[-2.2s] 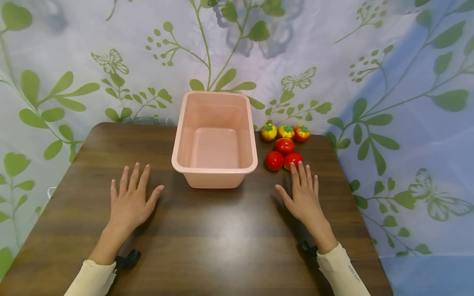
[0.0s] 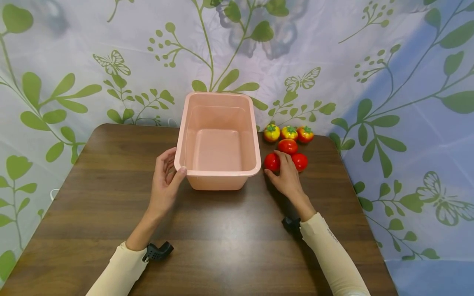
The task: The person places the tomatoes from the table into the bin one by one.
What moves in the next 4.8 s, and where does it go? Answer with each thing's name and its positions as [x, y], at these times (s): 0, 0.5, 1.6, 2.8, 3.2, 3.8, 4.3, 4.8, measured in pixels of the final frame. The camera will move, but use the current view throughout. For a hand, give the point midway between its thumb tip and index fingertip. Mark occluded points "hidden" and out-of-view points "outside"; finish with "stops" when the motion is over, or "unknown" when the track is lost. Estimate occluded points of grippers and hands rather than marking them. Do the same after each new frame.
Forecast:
red and yellow tomato: [273, 162] [272, 156] [262, 135] [201, 166] stops
right hand: [274, 161] [274, 155] [263, 135] [254, 143] [255, 143] [268, 142] [288, 146] [303, 149]

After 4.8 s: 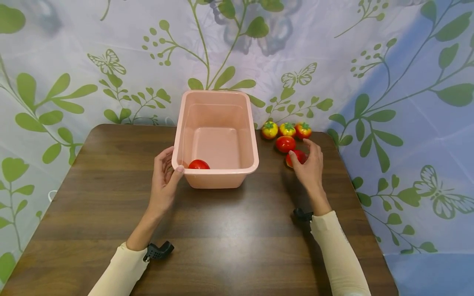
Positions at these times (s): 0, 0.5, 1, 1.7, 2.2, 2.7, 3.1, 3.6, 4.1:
red and yellow tomato: [295, 159] [295, 157] [295, 157] [295, 155] [290, 151] [280, 143] [271, 139] [261, 137] [249, 139]
right hand: [301, 146] [298, 152] [297, 154] [298, 150] [293, 145] [284, 138] [276, 135] [267, 133] [255, 136]

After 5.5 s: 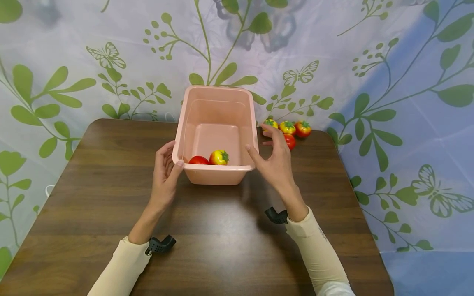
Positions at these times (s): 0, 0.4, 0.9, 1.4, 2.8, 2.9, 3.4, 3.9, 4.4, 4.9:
red and yellow tomato: [290, 141] [290, 141] [286, 143] [284, 142] [285, 143] [285, 144] [284, 139] [276, 132] [267, 126] [255, 129]
right hand: [257, 135] [274, 133] [288, 137] [289, 137] [290, 142] [291, 142] [291, 136] [284, 131] [275, 126] [263, 128]

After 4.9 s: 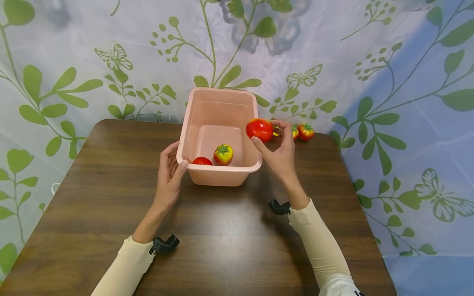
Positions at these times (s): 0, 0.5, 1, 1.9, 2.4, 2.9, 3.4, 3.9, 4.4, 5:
red and yellow tomato: [259, 130] [254, 132] [226, 163] stops
right hand: [266, 130] [260, 132] [262, 131] [272, 129] [277, 129] [278, 129] [276, 127] [276, 126] [273, 128] [273, 130]

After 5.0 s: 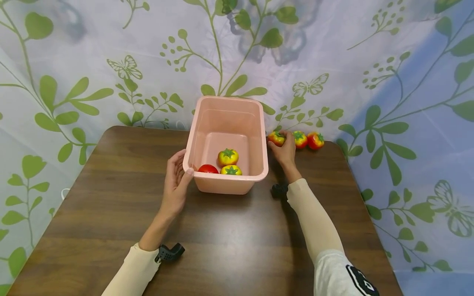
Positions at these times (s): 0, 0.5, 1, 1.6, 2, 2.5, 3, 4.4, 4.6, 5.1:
red and yellow tomato: [276, 138] [278, 140] [279, 138] [278, 135] [278, 130] [270, 131] [261, 134] [224, 135] stops
right hand: [279, 137] [281, 138] [282, 136] [281, 132] [281, 128] [272, 128] [266, 132] [277, 131] [281, 131] [290, 131]

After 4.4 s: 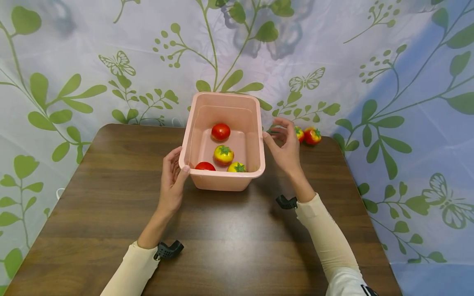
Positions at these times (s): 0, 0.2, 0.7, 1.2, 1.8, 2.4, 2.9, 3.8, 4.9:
red and yellow tomato: [298, 135] [298, 135] [298, 135] [298, 135] [293, 133] [290, 135] [293, 136] [291, 131] [266, 131]
right hand: [274, 127] [277, 127] [287, 127] [294, 129] [297, 129] [295, 133] [297, 134] [295, 130] [271, 131]

